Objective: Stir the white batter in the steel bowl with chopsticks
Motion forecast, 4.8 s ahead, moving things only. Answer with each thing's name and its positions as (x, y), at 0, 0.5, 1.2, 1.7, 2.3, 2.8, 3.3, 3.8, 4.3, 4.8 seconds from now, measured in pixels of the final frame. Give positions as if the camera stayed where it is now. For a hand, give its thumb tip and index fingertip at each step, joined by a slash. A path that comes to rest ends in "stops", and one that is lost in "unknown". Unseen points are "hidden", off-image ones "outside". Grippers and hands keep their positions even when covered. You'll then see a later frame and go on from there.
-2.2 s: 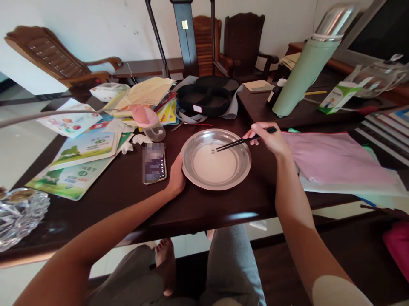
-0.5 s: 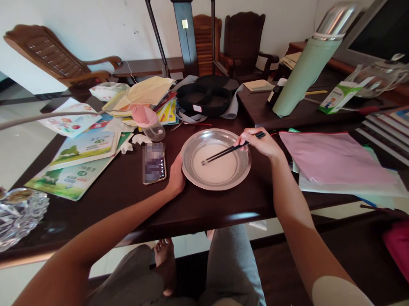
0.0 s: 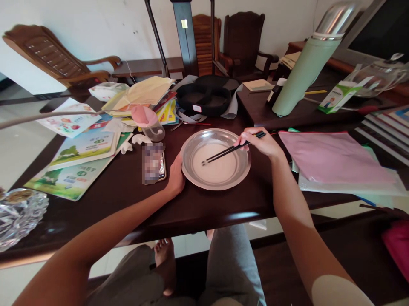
pair of black chopsticks: (234, 148) (233, 148) (250, 144) (248, 146) (240, 148) (236, 147) (235, 147) (238, 142) (243, 142) (247, 142)
right hand: (239, 133)/(242, 146) (239, 134)/(241, 146) (253, 124)/(255, 140) (251, 126)/(253, 141) (246, 130)/(247, 144) (244, 130)/(245, 143) (243, 131)/(244, 143) (245, 128)/(246, 141) (249, 126)/(250, 140) (251, 125)/(252, 140)

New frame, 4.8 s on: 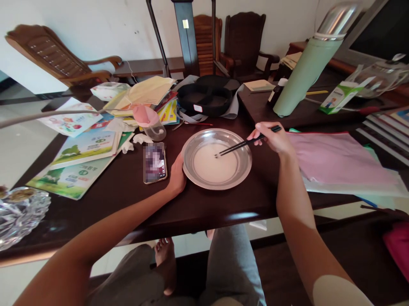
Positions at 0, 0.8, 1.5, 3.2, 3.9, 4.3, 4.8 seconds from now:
pair of black chopsticks: (248, 142) (240, 143) (248, 148) (246, 141) (243, 148) (248, 148) (240, 149)

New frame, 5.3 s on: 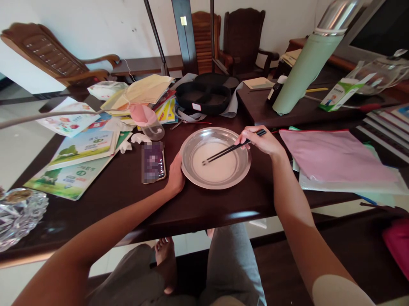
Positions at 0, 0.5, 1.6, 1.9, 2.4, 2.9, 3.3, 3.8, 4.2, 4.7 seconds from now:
pair of black chopsticks: (235, 147) (235, 145) (247, 141) (237, 143) (241, 142) (245, 140) (238, 144) (240, 142) (238, 142) (242, 141)
right hand: (242, 130)/(244, 143) (243, 129)/(244, 142) (251, 123)/(251, 138) (244, 127)/(245, 141) (247, 126)/(248, 140) (250, 124)/(250, 138) (245, 128)/(246, 142) (246, 127)/(246, 140) stops

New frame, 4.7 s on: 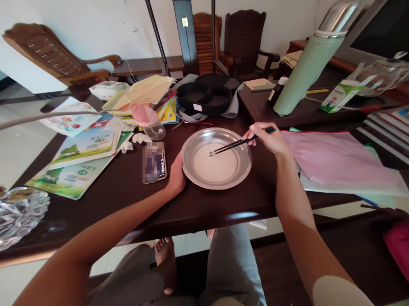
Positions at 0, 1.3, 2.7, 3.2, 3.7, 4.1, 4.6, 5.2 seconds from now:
pair of black chopsticks: (243, 142) (236, 145) (235, 146) (237, 144) (236, 145) (234, 149) (233, 149) (241, 142)
right hand: (248, 126)/(249, 140) (244, 130)/(245, 142) (244, 130)/(245, 143) (244, 129)/(245, 142) (243, 129)/(244, 142) (241, 132)/(243, 145) (241, 132)/(242, 144) (248, 125)/(248, 139)

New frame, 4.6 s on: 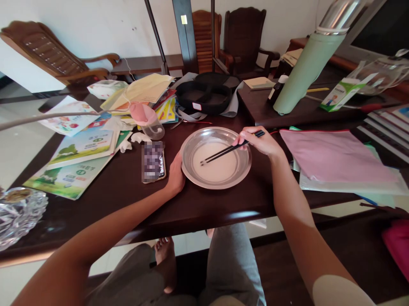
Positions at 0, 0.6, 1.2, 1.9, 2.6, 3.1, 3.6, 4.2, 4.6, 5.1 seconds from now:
pair of black chopsticks: (233, 148) (241, 141) (251, 141) (234, 147) (250, 142) (251, 142) (250, 143) (238, 148) (249, 144) (244, 144)
right hand: (241, 131)/(242, 144) (248, 124)/(248, 139) (255, 120)/(256, 137) (242, 130)/(243, 144) (253, 122)/(254, 139) (254, 122)/(255, 137) (256, 120)/(255, 138) (249, 127)/(249, 143) (262, 128)/(260, 133) (249, 121)/(253, 131)

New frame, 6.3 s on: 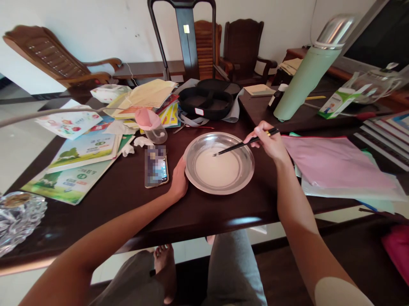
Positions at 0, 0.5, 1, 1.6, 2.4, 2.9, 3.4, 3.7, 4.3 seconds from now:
pair of black chopsticks: (247, 143) (250, 144) (253, 144) (249, 151) (254, 146) (254, 146) (252, 148) (242, 145) (255, 146)

